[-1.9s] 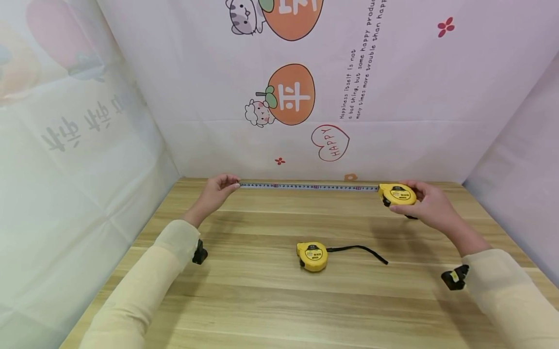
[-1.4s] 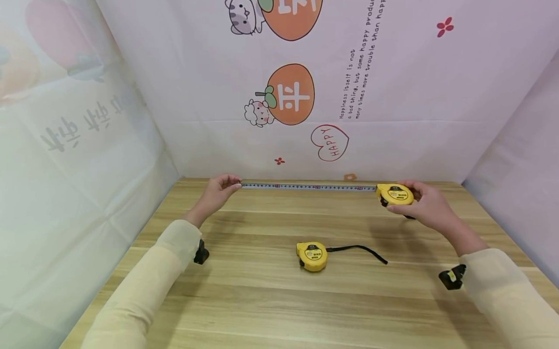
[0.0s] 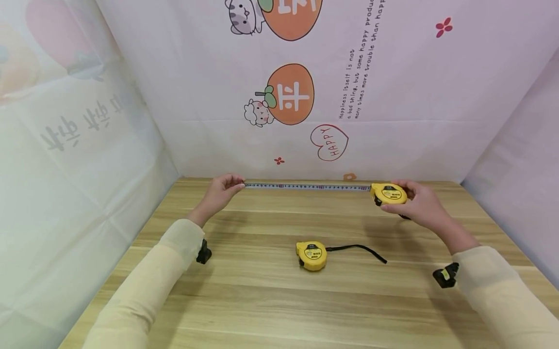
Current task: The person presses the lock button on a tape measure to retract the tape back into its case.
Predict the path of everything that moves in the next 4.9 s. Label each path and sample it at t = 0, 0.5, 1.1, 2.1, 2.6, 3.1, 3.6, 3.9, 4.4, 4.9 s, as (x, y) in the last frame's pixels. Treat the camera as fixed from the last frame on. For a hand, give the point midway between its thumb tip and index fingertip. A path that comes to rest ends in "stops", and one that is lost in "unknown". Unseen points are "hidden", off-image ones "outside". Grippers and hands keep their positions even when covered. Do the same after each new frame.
yellow tape measure: (390, 194) (388, 194) (386, 194) (384, 194) (383, 194) (381, 194) (380, 193) (379, 194) (378, 194) (375, 194)
left hand: (250, 184) (252, 185) (254, 184) (258, 184) (260, 185) (262, 185) (262, 185) (263, 185) stops
right hand: (393, 194) (391, 194) (390, 194) (387, 194) (385, 194) (384, 194) (382, 194) (381, 194) (380, 194) (377, 195)

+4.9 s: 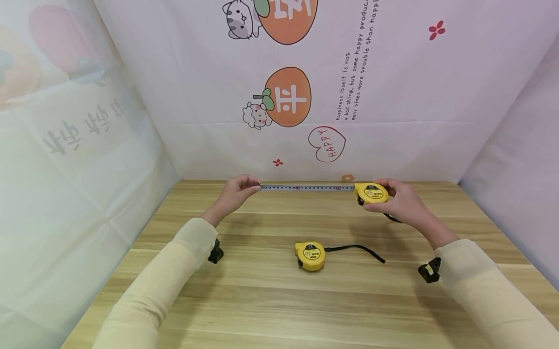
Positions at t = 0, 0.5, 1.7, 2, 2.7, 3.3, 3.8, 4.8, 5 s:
yellow tape measure: (372, 194) (370, 193) (364, 193) (362, 193) (359, 193) (357, 193) (355, 193) stops
left hand: (266, 186) (267, 187) (270, 187) (270, 188) (273, 187) (274, 187) (276, 188) stops
right hand: (374, 194) (371, 193) (365, 194) (364, 194) (362, 194) (360, 195) (358, 195) stops

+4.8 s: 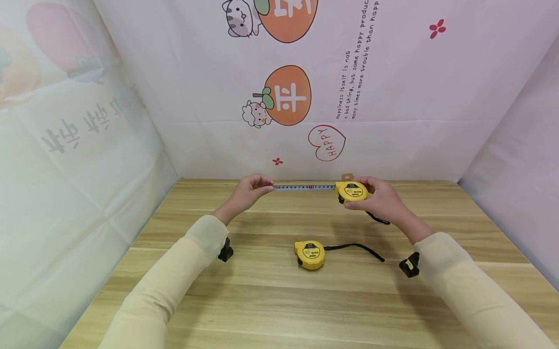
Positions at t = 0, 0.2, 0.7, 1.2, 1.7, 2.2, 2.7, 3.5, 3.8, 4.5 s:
yellow tape measure: (352, 192) (351, 192) (350, 192) (347, 192) (344, 191) (342, 191) (341, 192) (338, 193) (336, 192) (333, 192)
left hand: (278, 187) (279, 187) (281, 187) (282, 187) (284, 187) (286, 187) (287, 187) (290, 187) stops
right hand: (354, 193) (354, 193) (352, 193) (350, 193) (347, 191) (345, 191) (343, 193) (340, 194) (338, 194) (334, 195)

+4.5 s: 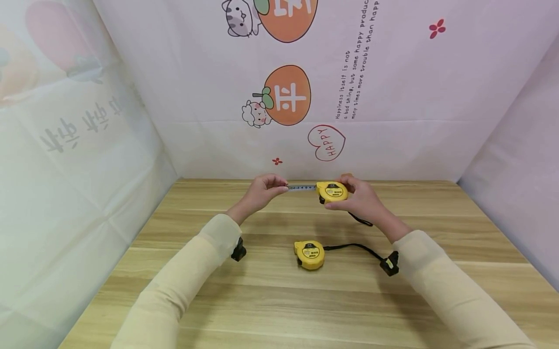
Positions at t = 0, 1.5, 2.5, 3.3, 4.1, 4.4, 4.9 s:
yellow tape measure: (333, 192) (326, 193) (323, 193) (321, 193) stops
left hand: (293, 188) (298, 188) (301, 188) (304, 188) stops
right hand: (333, 195) (327, 195) (325, 195) (323, 194) (319, 195) stops

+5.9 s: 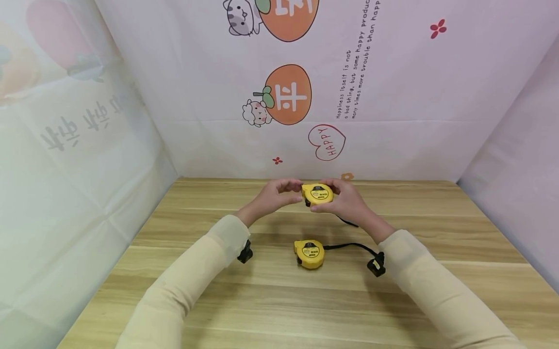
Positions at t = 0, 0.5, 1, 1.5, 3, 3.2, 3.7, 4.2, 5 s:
yellow tape measure: (318, 194) (317, 196) (316, 198) (314, 200) (312, 206) (311, 207) (310, 209) (309, 213) (308, 214)
left hand: (309, 191) (312, 197) (313, 199) (312, 201) (311, 208) (310, 209) (309, 211) stops
right hand: (319, 197) (318, 199) (317, 200) (318, 202) (317, 209) (317, 210) (315, 211) (313, 214) (313, 216)

